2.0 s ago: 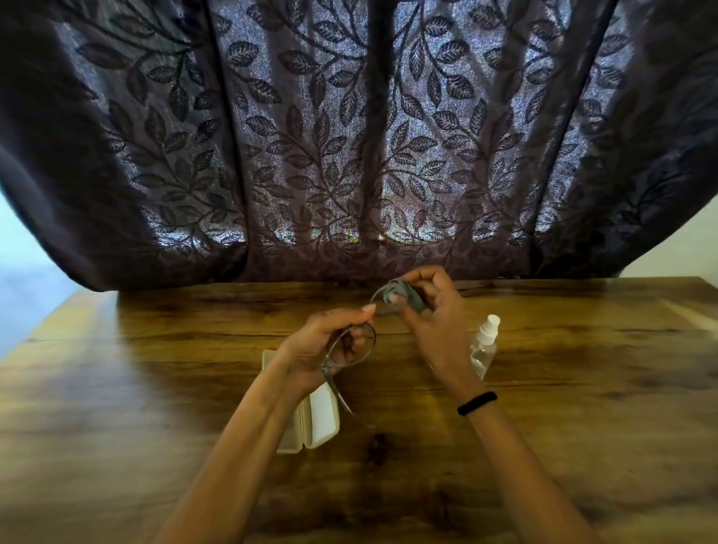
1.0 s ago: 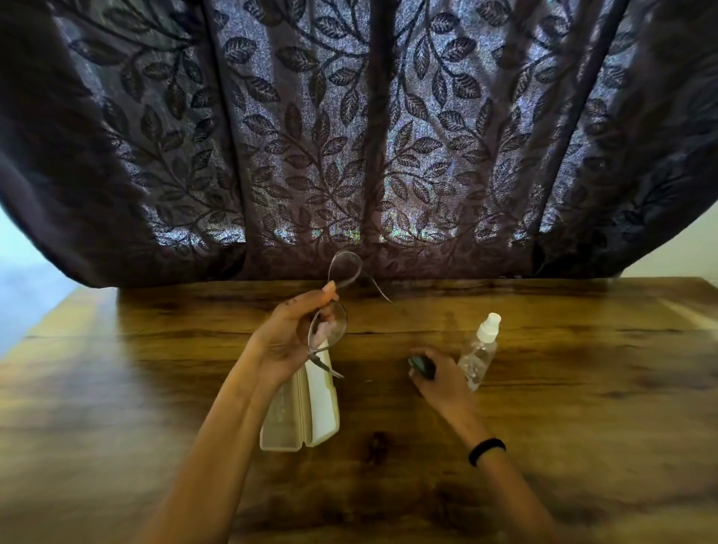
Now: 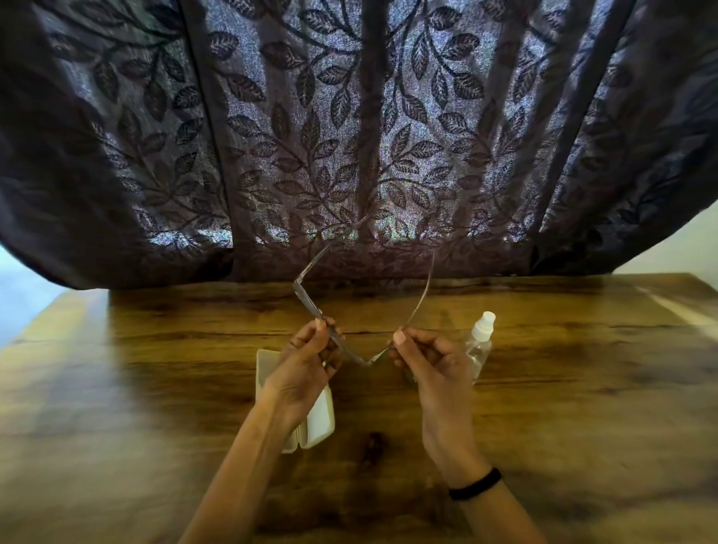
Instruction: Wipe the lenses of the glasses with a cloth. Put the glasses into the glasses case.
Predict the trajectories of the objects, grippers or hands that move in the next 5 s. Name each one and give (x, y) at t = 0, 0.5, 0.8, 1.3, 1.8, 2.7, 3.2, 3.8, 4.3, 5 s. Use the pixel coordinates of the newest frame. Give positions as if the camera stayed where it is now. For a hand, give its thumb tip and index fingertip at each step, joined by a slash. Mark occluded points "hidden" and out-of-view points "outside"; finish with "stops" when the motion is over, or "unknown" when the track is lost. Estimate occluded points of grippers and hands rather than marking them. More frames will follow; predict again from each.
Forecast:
thin-framed eyeglasses: (331, 320) (345, 327) (340, 333) (330, 350) (336, 332) (285, 373) (305, 383) (317, 394) (320, 397) (317, 402)
left hand: (327, 323)/(336, 326) (346, 335)/(357, 341) (340, 343)/(349, 348) (348, 353)/(344, 355) (337, 336)/(347, 338) (298, 357)/(298, 361) (305, 372)/(304, 385) (317, 378)/(305, 382) (312, 371)/(305, 371) (319, 383)/(302, 370)
right hand: (399, 339)/(399, 330) (366, 346)/(362, 339) (389, 321)/(384, 310) (458, 265)/(438, 278) (389, 350)/(386, 343) (319, 399)/(316, 375) (325, 417)/(325, 386) (326, 433)/(324, 402) (329, 435)/(325, 412) (325, 436)/(320, 412)

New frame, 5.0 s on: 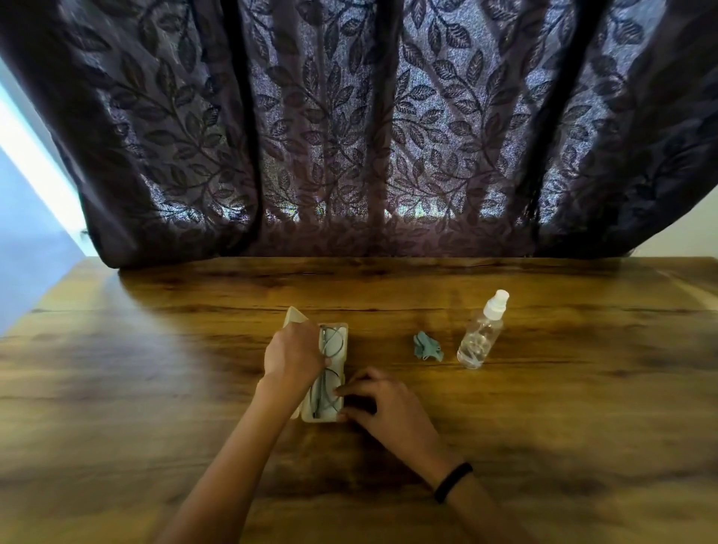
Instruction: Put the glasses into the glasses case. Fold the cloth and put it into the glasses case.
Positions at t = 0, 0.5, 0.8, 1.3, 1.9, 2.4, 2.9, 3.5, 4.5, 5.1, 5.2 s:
green cleaning cloth: (427, 347) (427, 347) (427, 347) (425, 346) (419, 350) (411, 351) (404, 340) (383, 353) (414, 331) (444, 344) (423, 349)
left hand: (327, 357)/(311, 345) (326, 354)/(309, 351) (324, 353)/(310, 350) (379, 340)/(375, 334) (416, 363)/(417, 326) (398, 337)/(409, 317) (373, 314)/(379, 312) (392, 309)/(395, 319) (370, 337)/(369, 333) (395, 334)/(393, 321) (409, 350)/(410, 325)
right hand: (333, 408)/(329, 385) (336, 405)/(330, 380) (336, 405)/(331, 379) (424, 362)/(419, 335) (426, 348)/(425, 338) (418, 329)/(420, 336) (432, 318)/(429, 329) (392, 329)/(397, 305) (453, 303)/(446, 304) (441, 310)/(435, 305) (432, 312)/(426, 308)

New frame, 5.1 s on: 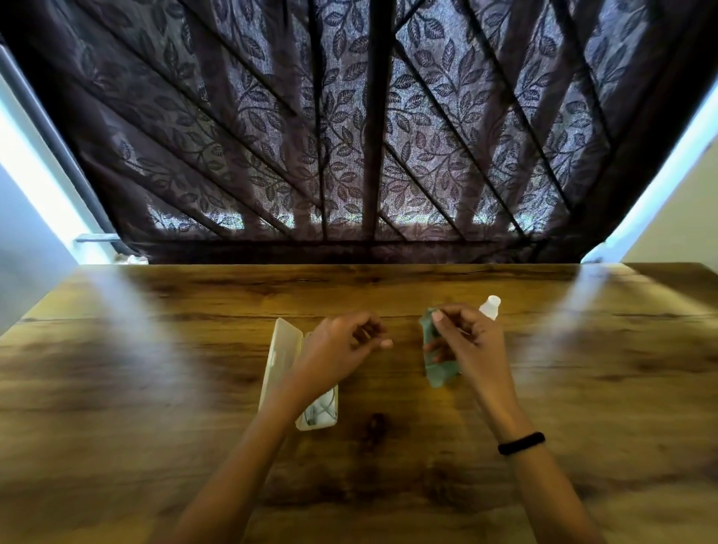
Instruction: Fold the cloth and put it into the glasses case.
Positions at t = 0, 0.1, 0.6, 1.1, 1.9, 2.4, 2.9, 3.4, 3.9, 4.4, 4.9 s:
green cleaning cloth: (438, 350) (417, 355) (407, 335) (404, 334) (409, 336) (398, 330) (401, 331) (395, 295) (397, 368) (402, 370) (397, 365)
left hand: (389, 340)/(387, 327) (404, 357)/(405, 332) (365, 332)/(369, 327) (361, 312)/(364, 305) (365, 312)/(369, 297) (358, 307)/(364, 291) (355, 291)/(357, 288) (357, 271)/(357, 272) (363, 391)/(374, 371) (371, 368)/(372, 364) (365, 340)/(365, 340)
right hand: (435, 316)/(428, 312) (425, 318)/(419, 314) (445, 315)/(444, 307) (456, 315)/(449, 306) (461, 310)/(456, 310) (445, 313)/(441, 307) (457, 305)/(453, 306) (442, 290)/(438, 283) (447, 385)/(442, 381) (444, 379)/(443, 378) (443, 356)/(433, 346)

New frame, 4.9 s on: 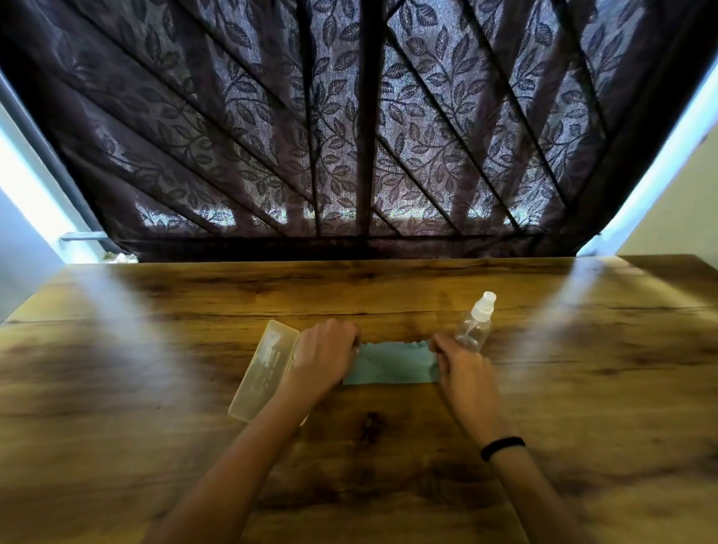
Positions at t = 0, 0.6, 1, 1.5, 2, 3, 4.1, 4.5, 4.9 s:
green cleaning cloth: (392, 363) (389, 359) (395, 357) (392, 360) (394, 362) (398, 371) (363, 374) stops
left hand: (359, 338)/(359, 338) (362, 335)/(359, 318) (365, 368)/(365, 356) (359, 368)/(360, 360) (362, 373)/(367, 352) (364, 366)/(371, 349) (347, 336)/(356, 323) (355, 351)/(362, 345) (352, 365)/(360, 348)
right hand: (438, 354)/(428, 343) (427, 351)/(421, 334) (431, 377)/(422, 362) (432, 383)/(426, 370) (441, 381)/(429, 373) (435, 366)/(421, 352) (357, 345)/(365, 353) (390, 345)/(389, 346) (381, 370)/(385, 370)

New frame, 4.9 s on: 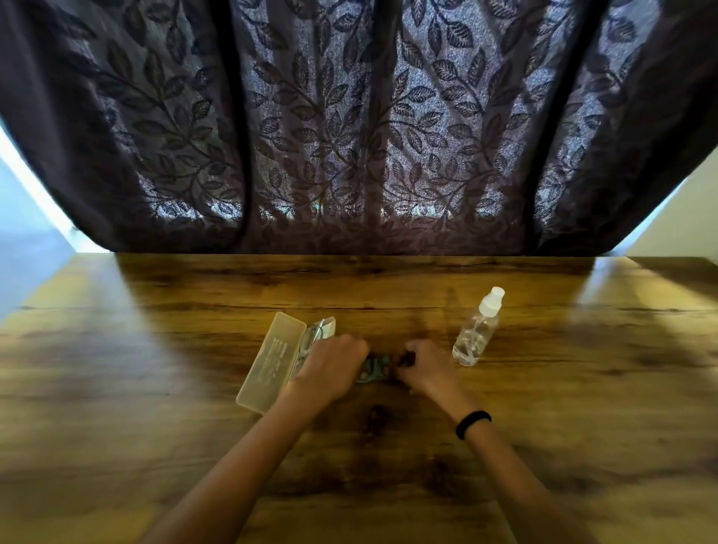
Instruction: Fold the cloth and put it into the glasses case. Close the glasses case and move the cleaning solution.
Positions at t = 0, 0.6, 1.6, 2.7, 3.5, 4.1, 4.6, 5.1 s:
green cleaning cloth: (375, 368) (364, 345) (303, 358) (318, 355) hidden hidden hidden hidden
translucent glasses case: (287, 363) (287, 363) (287, 363) (309, 363) (318, 367) stops
left hand: (359, 358)/(367, 342) (364, 356)/(361, 342) (296, 348)/(288, 332) (290, 333)/(298, 327) (335, 342)/(310, 320) (319, 346)/(315, 326) (323, 343)/(316, 326) (331, 327)/(322, 295)
right hand: (387, 365)/(392, 364) (375, 330)/(378, 324) (305, 332)/(308, 327) (345, 344)/(344, 330) (339, 338)/(338, 328) (324, 353)/(332, 329) (322, 352)/(333, 329) (343, 352)/(356, 341)

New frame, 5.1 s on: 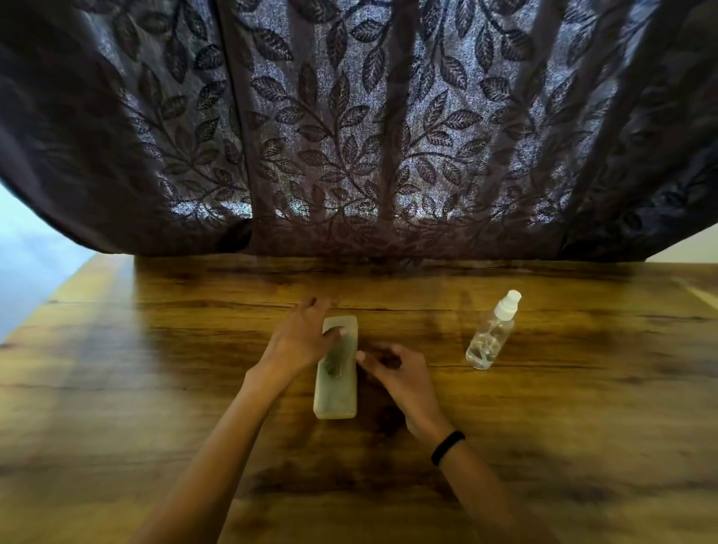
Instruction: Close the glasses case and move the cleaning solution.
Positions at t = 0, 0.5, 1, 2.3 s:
clear spray bottle: (492, 331) (492, 331) (482, 326) (368, 288)
left hand: (344, 327)/(336, 295) (462, 343)/(457, 319) (473, 349)/(469, 328) (349, 299)/(350, 287)
right hand: (356, 352)/(369, 342) (493, 358)/(498, 357) (481, 353)/(489, 338) (378, 296)/(382, 292)

